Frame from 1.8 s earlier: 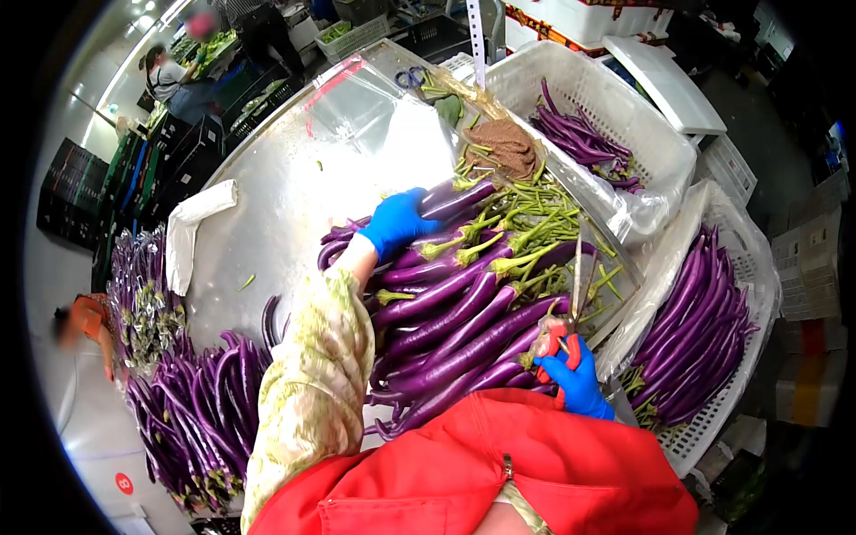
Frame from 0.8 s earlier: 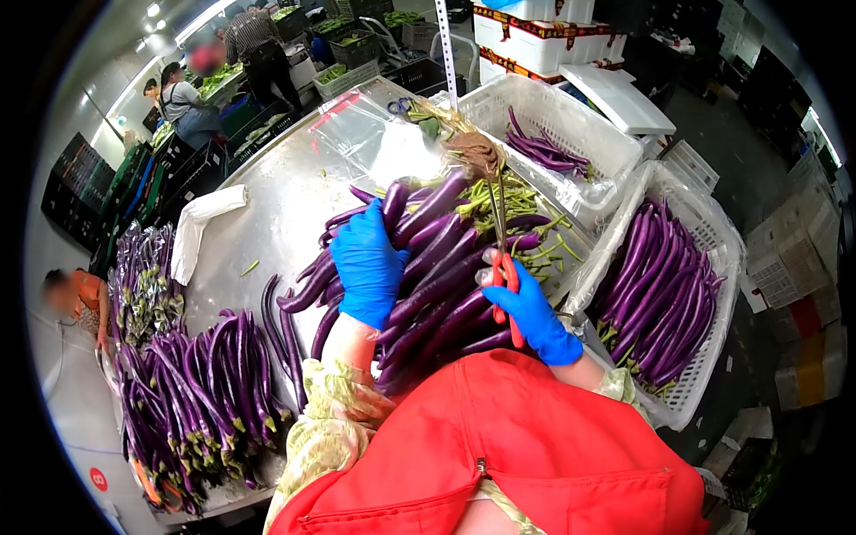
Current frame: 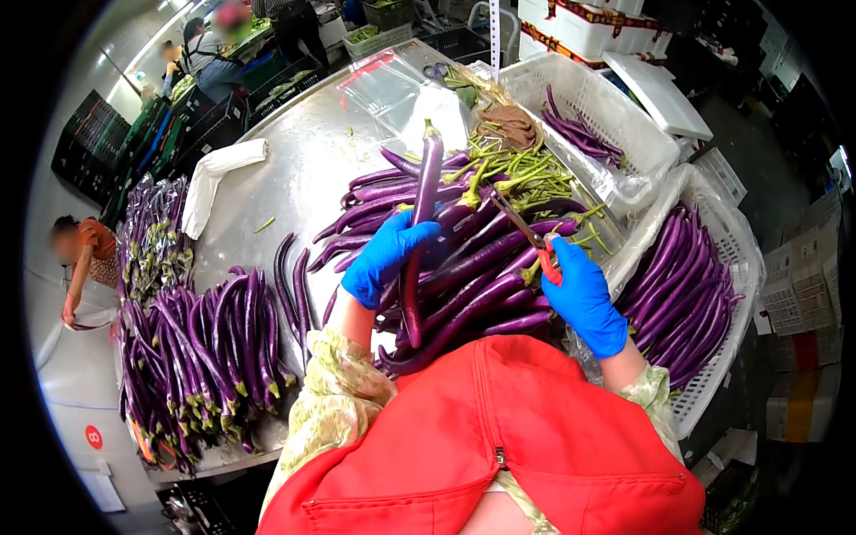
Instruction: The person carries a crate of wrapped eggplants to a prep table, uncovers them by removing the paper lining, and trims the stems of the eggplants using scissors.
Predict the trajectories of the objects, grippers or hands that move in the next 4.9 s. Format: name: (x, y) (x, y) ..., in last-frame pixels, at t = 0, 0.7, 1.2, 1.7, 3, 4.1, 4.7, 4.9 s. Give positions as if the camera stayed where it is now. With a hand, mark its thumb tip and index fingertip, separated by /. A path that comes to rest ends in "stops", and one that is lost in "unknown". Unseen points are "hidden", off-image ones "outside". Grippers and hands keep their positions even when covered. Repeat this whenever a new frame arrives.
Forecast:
red-handled scissors: (538, 243) (571, 228) (552, 227) (585, 230) (581, 245) (565, 246) stops
pair of purple eggplants: (425, 234) (283, 232) (136, 358) hidden hidden hidden hidden hidden
pair of purple eggplants: hidden hidden hidden (420, 242) (420, 242) (439, 224) (443, 240) (448, 235)
left hand: (437, 231)/(443, 218) (292, 239)/(286, 203) (130, 369)/(128, 354) (152, 329)/(153, 316) (371, 233)/(373, 218) (468, 207)/(469, 181) (484, 238)/(470, 210) (492, 227)/(476, 206)
right hand: (549, 272)/(552, 239) (566, 247)/(563, 223) (540, 248)/(542, 230) (568, 253)/(573, 229) (559, 269)/(566, 247) (550, 272)/(557, 250) stops

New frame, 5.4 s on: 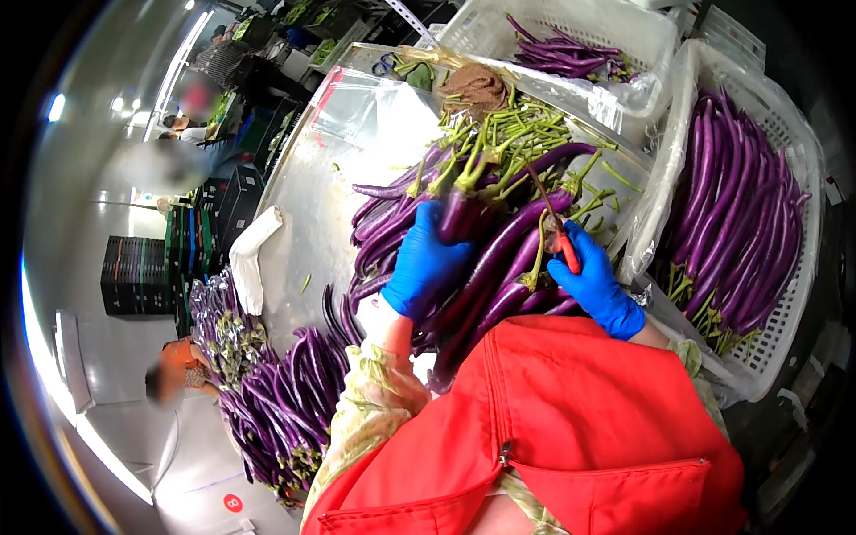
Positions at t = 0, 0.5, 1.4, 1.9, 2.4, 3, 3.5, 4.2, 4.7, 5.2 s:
red-handled scissors: (560, 230) (528, 258) (533, 246) (528, 237) (532, 257) (554, 232) (525, 222) (548, 221) (559, 222) (546, 240)
pair of purple eggplants: (452, 234) (400, 267) (419, 271) (437, 295) (429, 280) (387, 304) (245, 430) (262, 406) stops
pair of purple eggplants: hidden hidden hidden hidden hidden hidden (401, 322) (401, 322) (387, 316) (337, 245)
left hand: (466, 241)/(444, 203) (409, 289)/(390, 223) (425, 291)/(389, 222) (447, 313)/(421, 240) (437, 293)/(398, 229) (400, 311)/(340, 251) (238, 455)/(241, 444) (250, 413)/(251, 400) (373, 342)/(364, 330) (320, 265)/(310, 259)
right hand: (555, 266)/(560, 229) (552, 279)/(529, 237) (548, 273)/(539, 241) (550, 262)/(534, 223) (543, 294)/(530, 248) (551, 259)/(543, 238) (522, 258)/(516, 216) (539, 260)/(539, 220) (551, 263)/(550, 223) (537, 288)/(528, 245)

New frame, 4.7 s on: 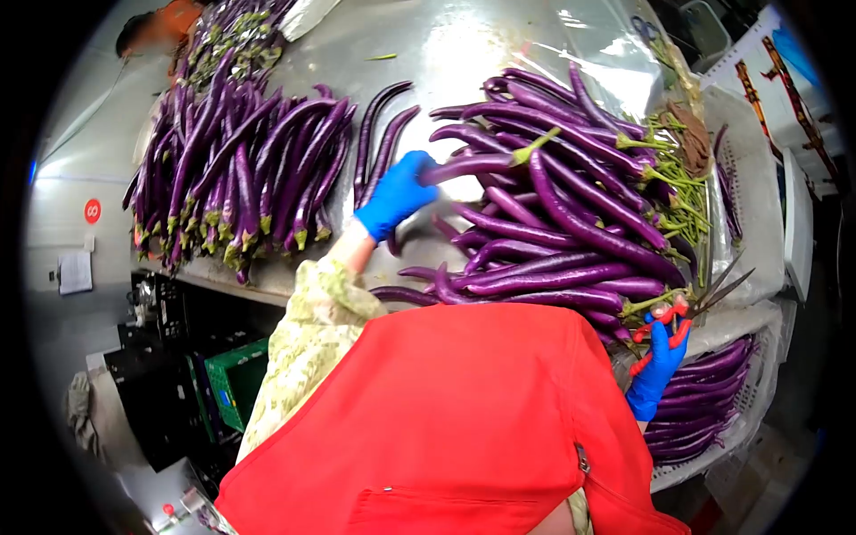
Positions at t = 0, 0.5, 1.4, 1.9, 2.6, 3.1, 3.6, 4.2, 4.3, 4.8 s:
red-handled scissors: (687, 310) (689, 320) (676, 316) (654, 332) (655, 342) (656, 337) (678, 320) (690, 324) (691, 323) (687, 332)
pair of purple eggplants: (441, 171) (524, 84) (550, 138) (573, 186) (557, 211) (559, 225) (186, 135) hidden hidden hidden
pair of purple eggplants: hidden hidden hidden hidden hidden hidden hidden hidden (559, 122) (579, 132)
left hand: (430, 188)/(432, 167) (544, 94)/(543, 77) (562, 150)/(588, 133) (585, 219)/(646, 205) (560, 246)/(614, 226) (551, 261)/(605, 236) (158, 139)/(161, 131) (175, 103)/(177, 91) (254, 30)/(260, 17) (589, 146)/(599, 130)
right hand: (657, 323)/(677, 299) (654, 337)/(676, 306) (650, 335)/(667, 307) (632, 365)/(652, 333) (634, 361)/(653, 335) (641, 349)/(657, 325) (654, 331)/(672, 302) (664, 331)/(682, 309) (665, 329)/(683, 310) (664, 332)/(679, 317)

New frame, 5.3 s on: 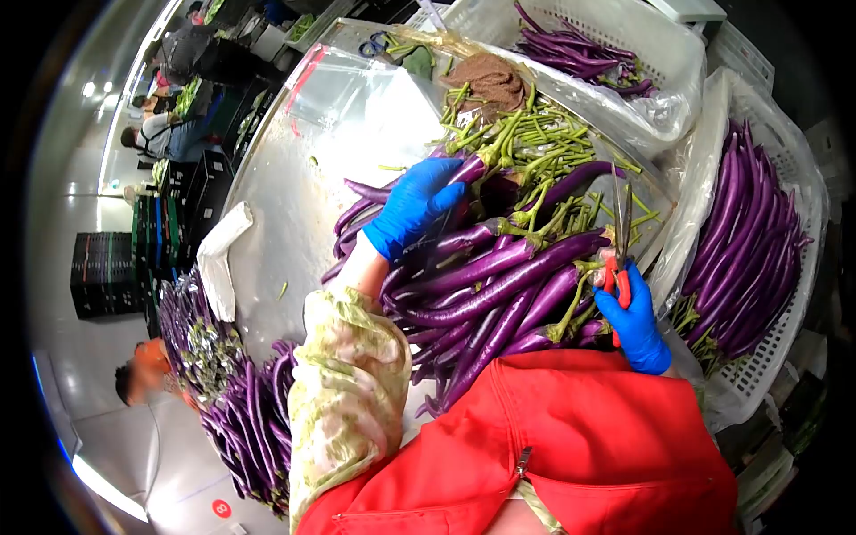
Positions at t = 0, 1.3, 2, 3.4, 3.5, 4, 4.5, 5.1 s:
red-handled scissors: (619, 263) (565, 330) (563, 344) (562, 314) (561, 325) (577, 290) (580, 271) (594, 269)
pair of purple eggplants: (435, 194) (401, 380) (420, 377) (235, 434) (235, 434) (235, 434) hidden hidden
left hand: (464, 196)/(461, 163) (419, 431)/(406, 385) (420, 422)/(415, 384) (238, 454)/(239, 439) (236, 448)/(236, 437) (239, 444)/(240, 430) (311, 243)/(307, 220) (421, 199)/(430, 199)
right hand: (598, 296)/(605, 255) (578, 356)/(572, 319) (581, 367)/(566, 338) (548, 344)/(541, 294) (547, 355)/(541, 304) (566, 320)/(555, 280) (561, 315)/(561, 274) (573, 312)/(570, 274)

